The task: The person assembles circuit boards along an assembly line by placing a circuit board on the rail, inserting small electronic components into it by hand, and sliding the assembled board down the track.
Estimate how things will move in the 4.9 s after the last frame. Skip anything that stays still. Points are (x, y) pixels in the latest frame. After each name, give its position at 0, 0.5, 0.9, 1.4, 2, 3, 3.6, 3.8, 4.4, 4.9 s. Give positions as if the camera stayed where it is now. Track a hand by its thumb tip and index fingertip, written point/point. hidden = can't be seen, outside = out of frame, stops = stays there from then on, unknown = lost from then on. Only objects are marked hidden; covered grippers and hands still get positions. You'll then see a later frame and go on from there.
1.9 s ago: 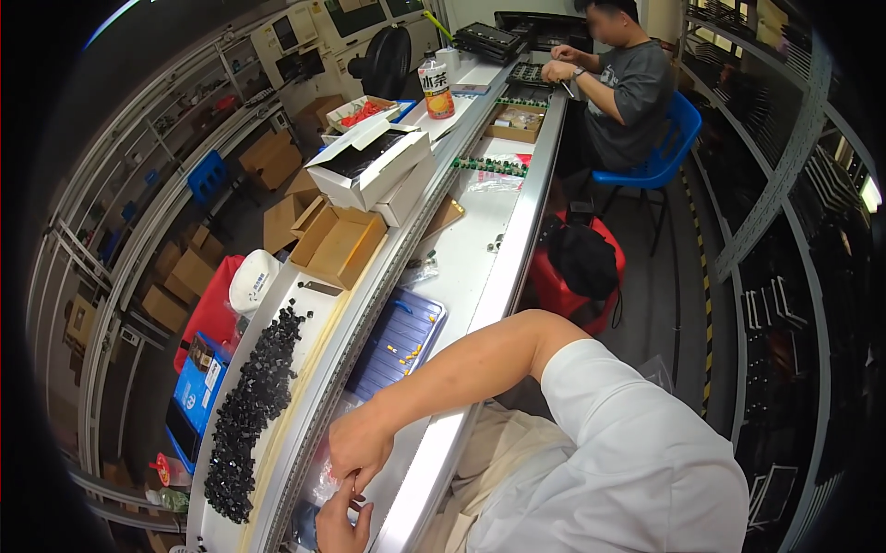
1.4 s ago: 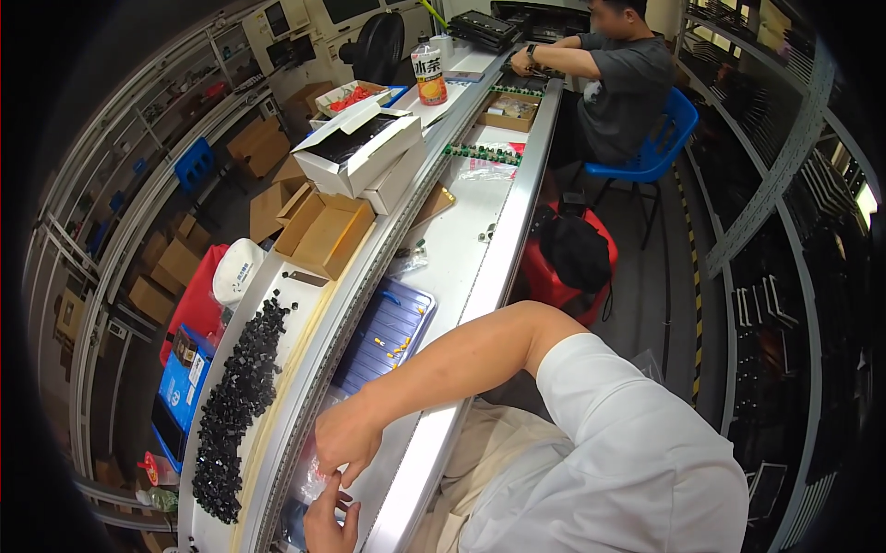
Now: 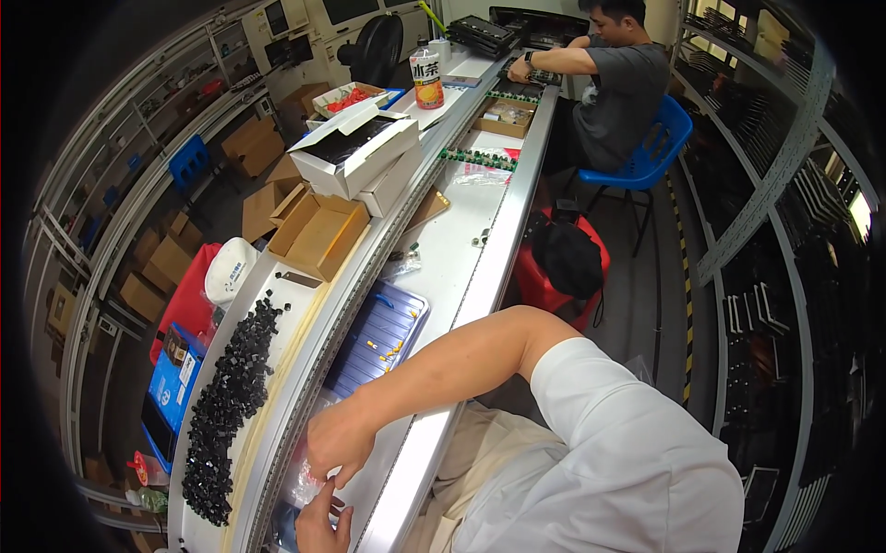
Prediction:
left hand: (347, 510)/(334, 478) (348, 515)/(334, 486) (347, 512)/(335, 479) (351, 519)/(335, 487) (360, 481)/(350, 465) unknown

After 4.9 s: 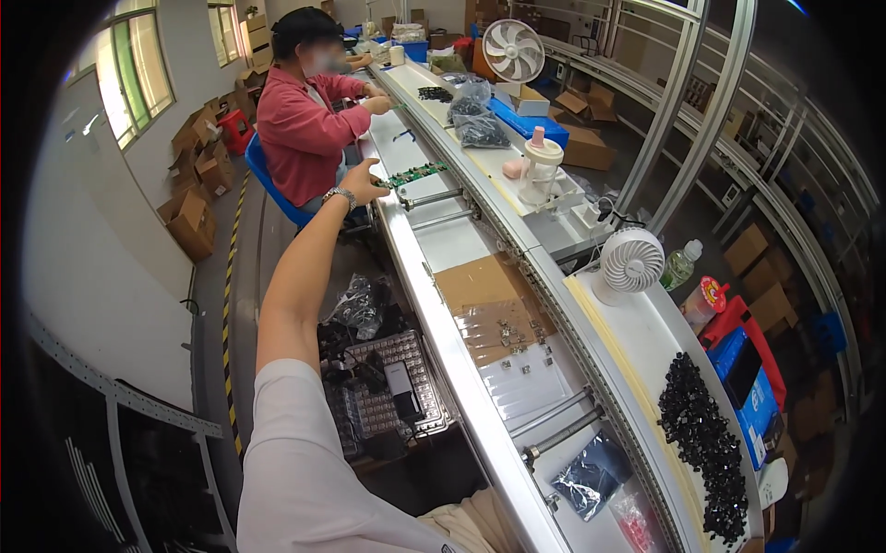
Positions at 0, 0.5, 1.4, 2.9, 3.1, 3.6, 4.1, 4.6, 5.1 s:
green circuit board: (414, 174) (474, 224) outside outside outside outside outside outside outside
black chip socket: hidden hidden hidden hidden hidden hidden hidden (615, 537) (635, 544)
left hand: (385, 195)/(376, 164) (409, 241)/(424, 186) outside (471, 265)/(488, 242) (475, 255)/(498, 235) (594, 353)/(600, 343) (640, 515)/(642, 512) (611, 535)/(612, 534) (628, 541)/(638, 540)

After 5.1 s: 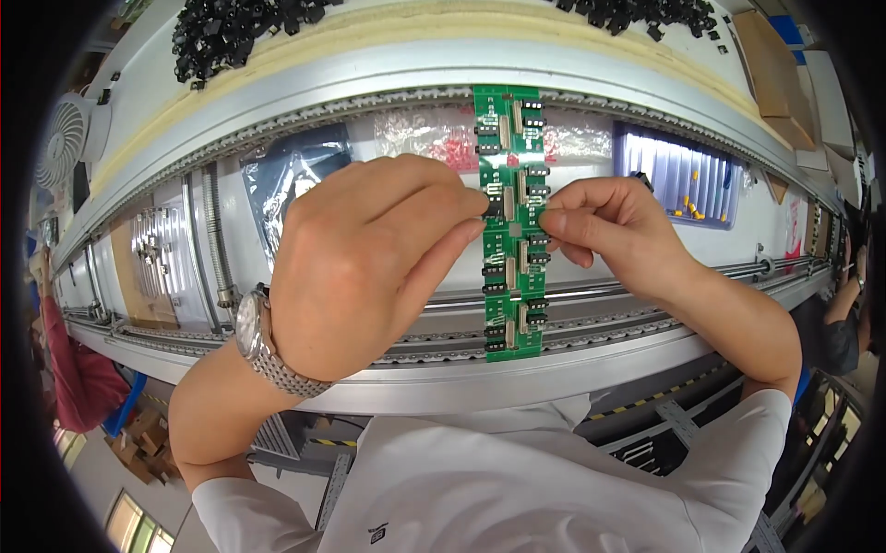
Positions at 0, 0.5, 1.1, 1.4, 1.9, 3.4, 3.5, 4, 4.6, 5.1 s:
small black cube component: hidden hidden hidden hidden hidden (627, 33) (647, 51) (556, 149) (538, 146) (539, 147)
small black cube component: hidden hidden hidden hidden hidden hidden hidden (391, 125) (422, 130) (453, 140)
left hand: (457, 227)/(468, 208) (457, 233)/(468, 225) (452, 238)/(471, 215) (453, 236)/(476, 216) (453, 234)/(480, 220) (570, 19)/(567, 15) (579, 12)/(585, 4) (380, 160)/(396, 116) (412, 170)/(432, 118) (431, 185)/(455, 134)
right hand: (548, 226)/(535, 229) (559, 222)/(544, 223) (586, 248)/(577, 240) (580, 259)/(573, 251) (582, 271)/(576, 264) (638, 58)/(631, 39) (647, 61)/(642, 38) (580, 171)/(567, 157) (583, 172)/(557, 158) (596, 152)/(578, 136)

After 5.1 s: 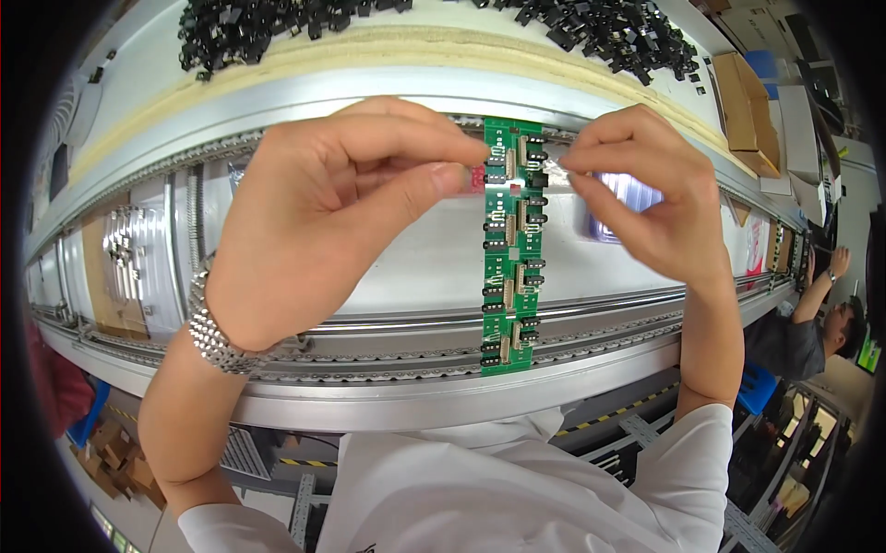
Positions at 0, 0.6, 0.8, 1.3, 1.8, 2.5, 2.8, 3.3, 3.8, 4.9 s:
small black cube component: (471, 166) (487, 131) (488, 132) (504, 138) (504, 135) (495, 135) stops
small black cube component: hidden hidden hidden hidden hidden (658, 76) (659, 131) (558, 226) (538, 238) (533, 238)
small black cube component: hidden hidden hidden hidden hidden hidden hidden hidden (457, 174) (486, 194)
left hand: (446, 207)/(475, 161) (463, 141)/(490, 124) (461, 143)/(486, 128) (472, 141)/(500, 136) (474, 161)/(506, 145) (424, 14)/outside (404, 13)/(404, 4) (404, 70)/(413, 64) (449, 200)/(470, 182) (475, 210)/(495, 195)
right hand: (585, 183)/(572, 169) (642, 89)/(642, 85) (644, 94)/(643, 87) (648, 97)/(646, 90) (671, 100)/(670, 96) (653, 100)/(648, 79) (647, 150)/(654, 121) (582, 245)/(572, 232) (567, 250)/(555, 243) (563, 248)/(549, 240)

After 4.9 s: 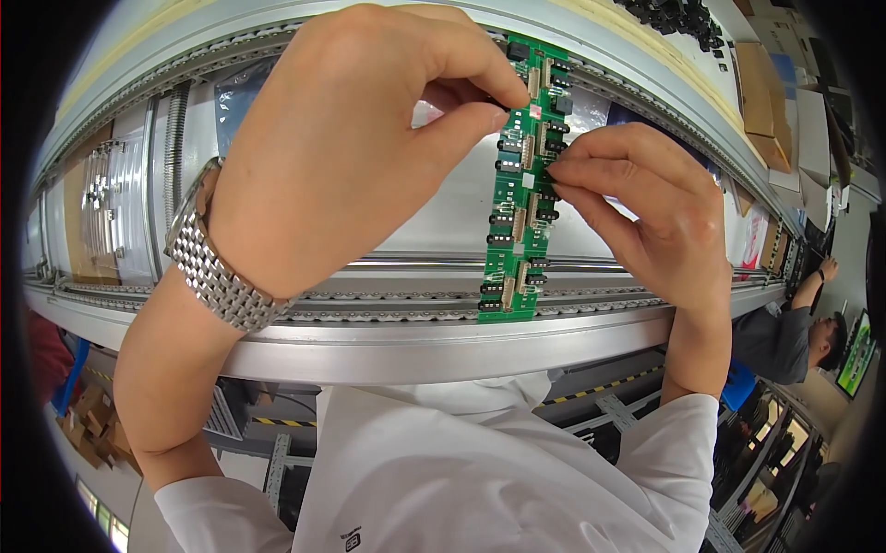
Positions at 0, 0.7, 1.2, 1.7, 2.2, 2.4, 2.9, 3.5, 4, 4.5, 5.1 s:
small black cube component: (507, 109) (511, 127) (514, 117) stops
small black cube component: hidden hidden (676, 35) (709, 96) (563, 234) (547, 248) (550, 244) (552, 242) (544, 238) stops
small black cube component: hidden hidden hidden hidden outside (464, 41) (476, 51) (513, 86) (521, 182) (513, 193) (505, 190)
left hand: (492, 126)/(518, 111) (480, 130)/(513, 115) (439, 12)/outside outside (389, 13)/outside (438, 60)/(455, 46) (466, 64)/(500, 34) (497, 94)/(492, 81) (478, 193)/(501, 179) (480, 208)/(508, 197) (455, 151)/(481, 130)
right hand: (579, 191)/(567, 179) (700, 48)/(682, 27) (678, 51)/(675, 38) (696, 112)/(694, 80) (580, 246)/(574, 237) (563, 260)/(559, 250) (568, 257)/(560, 248) (576, 257)/(570, 243) (672, 52)/(674, 43) (706, 77)/(703, 67) (700, 67)/(696, 50)

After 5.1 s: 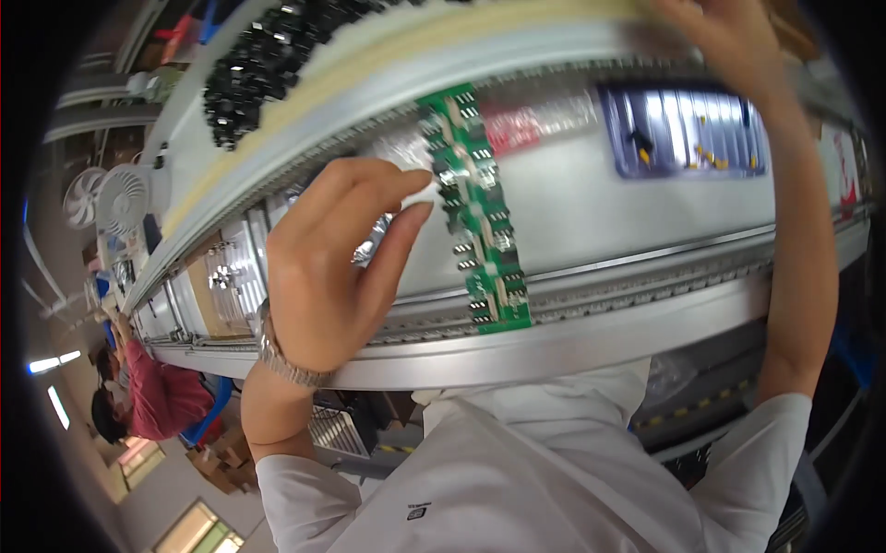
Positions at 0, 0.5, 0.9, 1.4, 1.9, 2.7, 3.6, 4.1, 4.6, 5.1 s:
small black cube component: hidden (620, 72) (552, 293) (532, 307) (523, 311) (523, 311) (523, 311) (523, 311) hidden hidden
small black cube component: hidden hidden hidden hidden hidden (473, 292) (474, 286) (447, 307) stops
left hand: (409, 209)/(413, 189) (368, 21)/(358, 4) (387, 26)/(384, 34) (359, 23)/(358, 27) (374, 100)/(368, 57) (452, 303)/(463, 294) (445, 301)/(455, 287) (421, 193)/(444, 189) (461, 206)/(476, 225) (466, 205)/(482, 229)
right hand: outside (635, 93)/(610, 59) (589, 304)/(569, 290) (567, 317)/(552, 312) (624, 105)/(613, 74) (620, 90)/(619, 89) (598, 105)/(592, 91) (604, 281)/(594, 244) (556, 302)/(580, 226) (528, 301)/(570, 204)

